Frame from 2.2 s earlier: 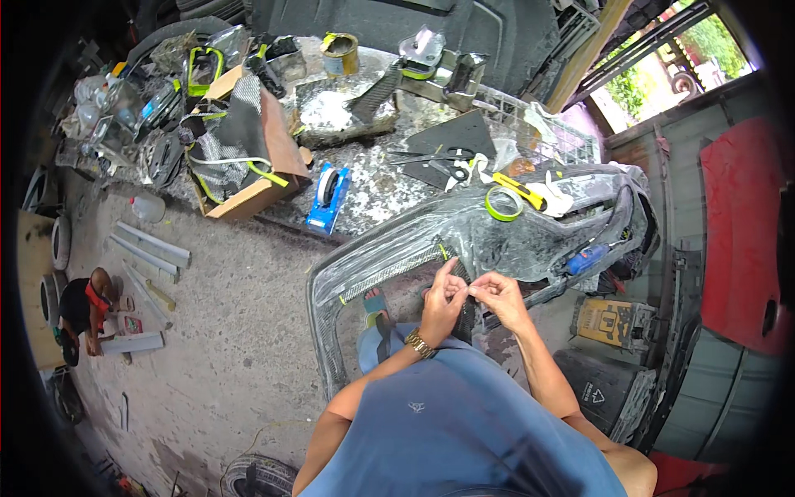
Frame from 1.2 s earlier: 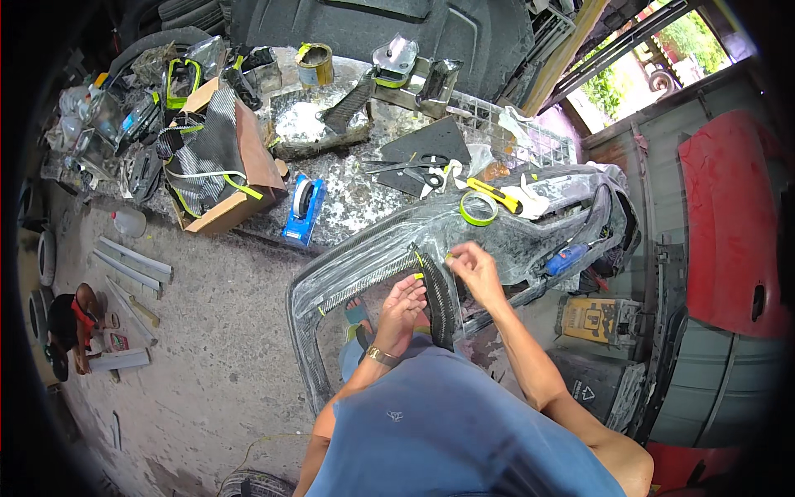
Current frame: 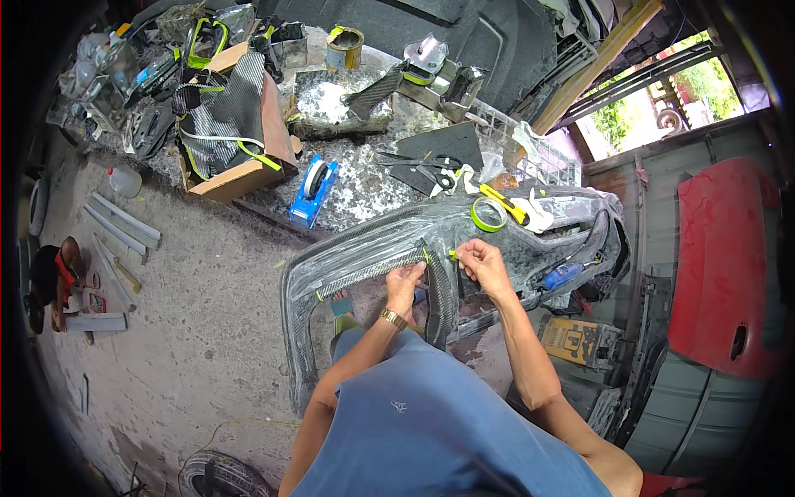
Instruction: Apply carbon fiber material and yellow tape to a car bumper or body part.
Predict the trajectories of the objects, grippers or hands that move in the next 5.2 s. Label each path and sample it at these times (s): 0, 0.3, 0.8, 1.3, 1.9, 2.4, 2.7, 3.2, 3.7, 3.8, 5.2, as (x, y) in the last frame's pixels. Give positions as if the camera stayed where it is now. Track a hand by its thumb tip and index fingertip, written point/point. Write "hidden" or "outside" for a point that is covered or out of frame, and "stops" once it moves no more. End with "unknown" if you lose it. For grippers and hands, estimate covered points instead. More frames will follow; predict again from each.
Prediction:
small yellow tape piece: (452, 253) (449, 256) (436, 253) (426, 259) (428, 257) (433, 265) (426, 282) (432, 271) (438, 262) (439, 262) (429, 263)
left hand: (423, 264)/(422, 263) (424, 264)/(422, 262) (420, 267)/(421, 267) (420, 268)/(418, 268) (419, 268)/(419, 270) (421, 281)/(428, 274) (421, 282)/(423, 278) (426, 290)/(426, 282) (418, 273)/(421, 270) stops
right hand: (458, 253)/(457, 254) (456, 255)/(456, 257) (442, 249)/(446, 251) (426, 250)/(434, 251) (431, 249)/(436, 251) (443, 296)/(437, 273) (436, 306)/(429, 285) (434, 285)/(435, 276) (445, 261)/(446, 264) (445, 260)/(445, 265) (433, 261)/(437, 266)

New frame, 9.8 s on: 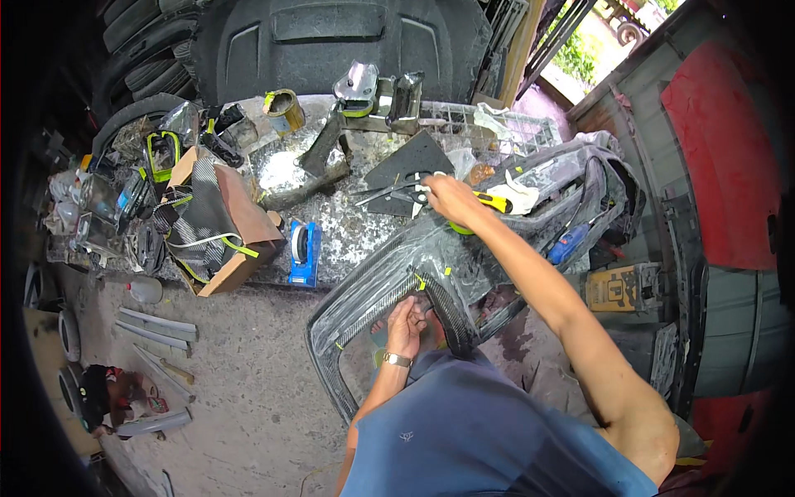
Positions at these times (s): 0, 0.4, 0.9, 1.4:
left hand: (409, 299)/(412, 302) (405, 334)/(412, 336) (431, 343)/(434, 338) (460, 368)/(457, 360)
right hand: (430, 193)/(427, 187) (426, 186)/(424, 179) (430, 172)/(423, 167) (424, 136)/(420, 117)

